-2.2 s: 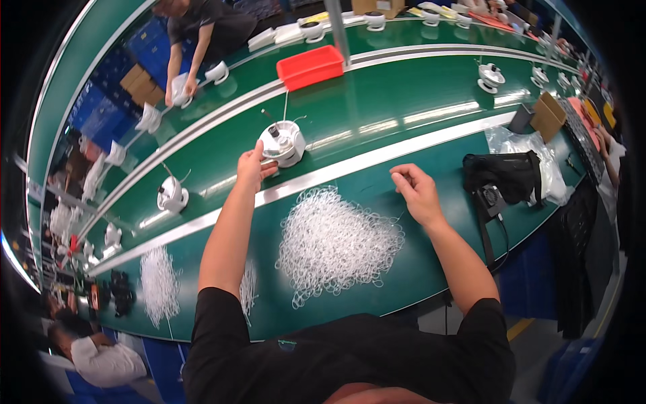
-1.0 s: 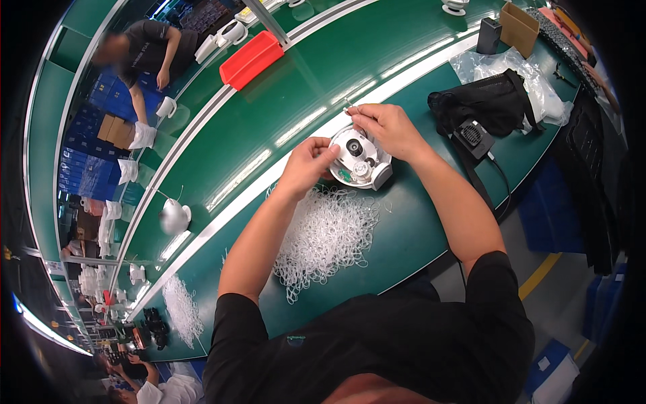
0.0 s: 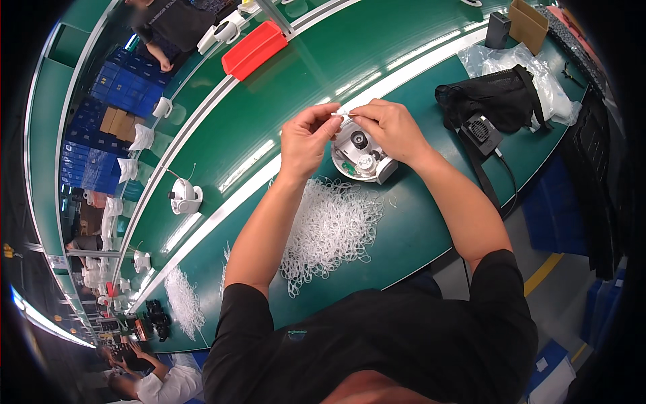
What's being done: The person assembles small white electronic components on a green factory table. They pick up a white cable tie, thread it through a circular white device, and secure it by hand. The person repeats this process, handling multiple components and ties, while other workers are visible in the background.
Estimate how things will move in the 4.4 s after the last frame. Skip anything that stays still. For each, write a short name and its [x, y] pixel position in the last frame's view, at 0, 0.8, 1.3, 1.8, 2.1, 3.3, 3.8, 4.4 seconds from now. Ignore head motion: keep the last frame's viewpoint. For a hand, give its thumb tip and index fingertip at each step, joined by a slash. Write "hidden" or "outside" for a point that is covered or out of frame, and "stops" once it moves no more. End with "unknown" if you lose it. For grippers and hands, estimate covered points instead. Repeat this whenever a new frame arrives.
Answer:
white round device: [361, 149] [361, 145] [365, 143] [361, 140] [359, 139] [313, 48] stops
left hand: [339, 119]/[337, 107] [348, 120]/[346, 117] [345, 132]/[355, 125] [343, 123]/[339, 121] [337, 123]/[331, 122] [400, 196]/[390, 191] [395, 185]/[395, 180] [221, 138]/[225, 140]
right hand: [358, 118]/[353, 113] [356, 116]/[353, 116] [371, 93]/[367, 101] [368, 124]/[368, 117] [364, 94]/[367, 92] [375, 98]/[378, 94] stops

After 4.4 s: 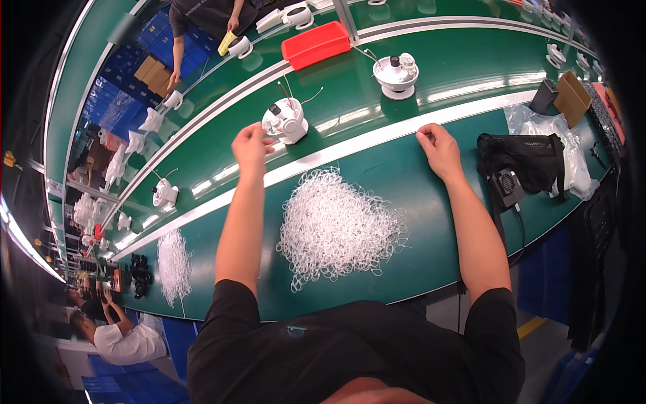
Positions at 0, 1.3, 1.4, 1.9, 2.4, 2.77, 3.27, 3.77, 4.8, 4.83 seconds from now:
white round device: [286, 120] [399, 169] [396, 176] [384, 180] [385, 167] [430, 162] [436, 160] stops
left hand: [262, 122]/[264, 125] [400, 168]/[402, 170] [408, 166]/[409, 169] [400, 158]/[398, 169] [389, 122]/[388, 111] [401, 116]/[405, 112] [409, 122]/[413, 122] [406, 120]/[409, 122] [398, 146]/[404, 140] [398, 146]/[403, 139]
right hand: [419, 134]/[422, 134] [435, 129]/[433, 125] [444, 128]/[439, 124] [446, 118]/[438, 114] [431, 129]/[426, 127] [425, 132]/[420, 131] [421, 134]/[417, 128] [419, 134]/[416, 129] [429, 128]/[423, 134] [425, 132]/[422, 137]

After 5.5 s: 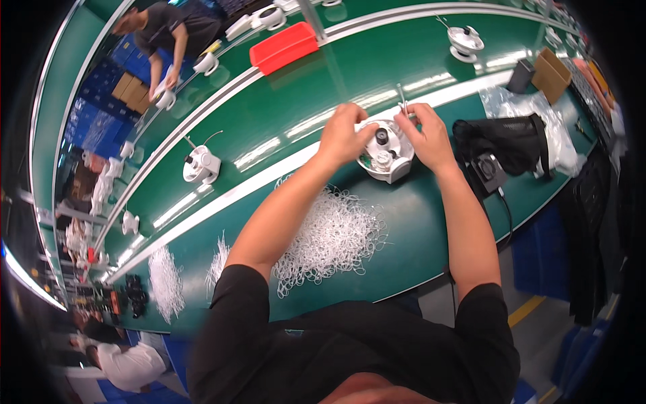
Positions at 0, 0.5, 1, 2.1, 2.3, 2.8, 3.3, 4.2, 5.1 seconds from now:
white round device: [386, 149] [357, 100] [436, 54] stops
white round device: [201, 166] [201, 166] [201, 166] [201, 166] [201, 166] [241, 133] [364, 141] [394, 164] [392, 164]
left hand: [374, 127]/[363, 124] [329, 106]/[333, 111] [317, 133]/[309, 134] [295, 154]/[293, 153] [247, 132]/[246, 129] [232, 134]/[240, 139] [335, 136]/[340, 144] [359, 120]/[358, 117] [368, 130]/[369, 120]
right hand: [401, 117]/[406, 118] [410, 109]/[406, 124] [399, 118]/[404, 127] [396, 124]/[402, 128] [396, 126]/[402, 129] [393, 125]/[397, 126] [385, 123]/[382, 117] [386, 128]/[380, 131] [385, 133]/[383, 136]

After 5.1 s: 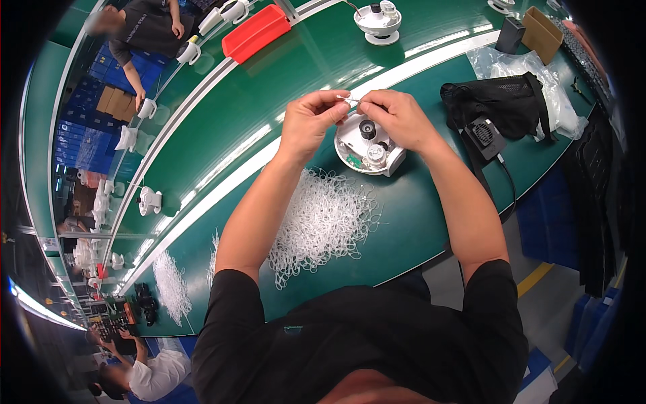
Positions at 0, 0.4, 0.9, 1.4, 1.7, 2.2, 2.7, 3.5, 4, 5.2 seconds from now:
white round device: [368, 142] [369, 143] [370, 143] [372, 140] [371, 139] [366, 144] [345, 101] [286, 67] stops
white round device: [149, 201] [149, 201] [149, 201] [149, 201] [149, 201] [149, 201] [149, 201] [149, 201] [149, 201] [190, 131]
left hand: [346, 106]/[346, 95] [354, 107]/[353, 100] [361, 113]/[355, 112] [358, 121]/[358, 116] [358, 121]/[350, 119] [343, 111]/[335, 111] [318, 99]/[324, 101] [307, 163]/[304, 157] [292, 140]/[287, 137] [205, 137]/[207, 132]
right hand: [365, 107]/[363, 110] [363, 107]/[361, 106] [364, 107]/[360, 102] [376, 90]/[371, 100] [371, 116]/[373, 112] [374, 122]/[371, 111] [385, 83]/[385, 90] [376, 102]/[379, 100] [382, 100]/[386, 99] [356, 121]/[354, 103]

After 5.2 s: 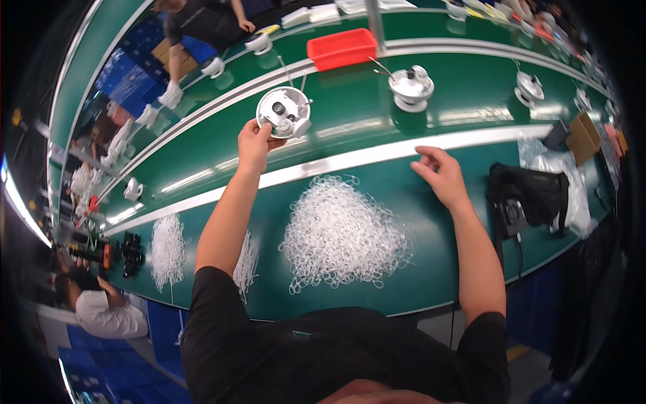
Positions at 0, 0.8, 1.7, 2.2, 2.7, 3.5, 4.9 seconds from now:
white round device: [283, 112] [447, 173] [452, 187] [445, 188] [442, 187] [435, 183] [301, 124]
left hand: [268, 124]/[270, 121] [384, 162]/[383, 164] [397, 180]/[396, 181] [399, 181]/[396, 184] [403, 136]/[403, 130] [419, 155]/[416, 154] [396, 152]/[386, 146]
right hand: [413, 167]/[416, 151] [429, 153]/[427, 151] [442, 146]/[439, 157] [438, 149]/[431, 145] [434, 154]/[426, 148] [431, 155]/[425, 148] [446, 141]/[443, 138]

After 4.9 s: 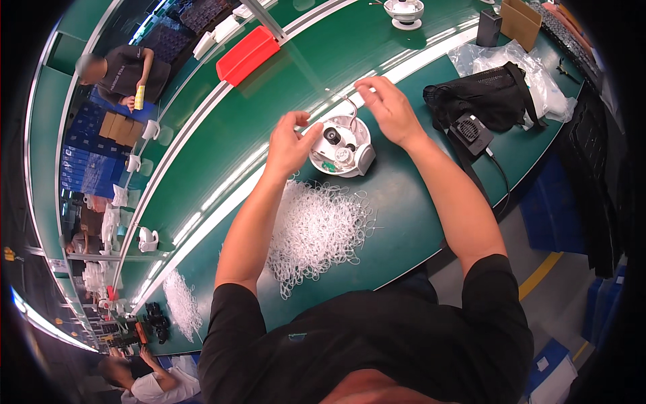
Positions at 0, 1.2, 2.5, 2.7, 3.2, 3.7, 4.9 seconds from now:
left hand: [320, 127]/[312, 126] [192, 230]/[194, 233] [210, 260]/[211, 260] [188, 255]/[191, 255] [238, 247]/[237, 241] [266, 242]/[266, 236] [274, 242]/[274, 237]
right hand: [359, 93]/[360, 91] [388, 91]/[388, 89] [383, 92]/[385, 89] [391, 82]/[391, 78] [260, 258]/[253, 248] [268, 238]/[263, 222] [277, 234]/[277, 227]

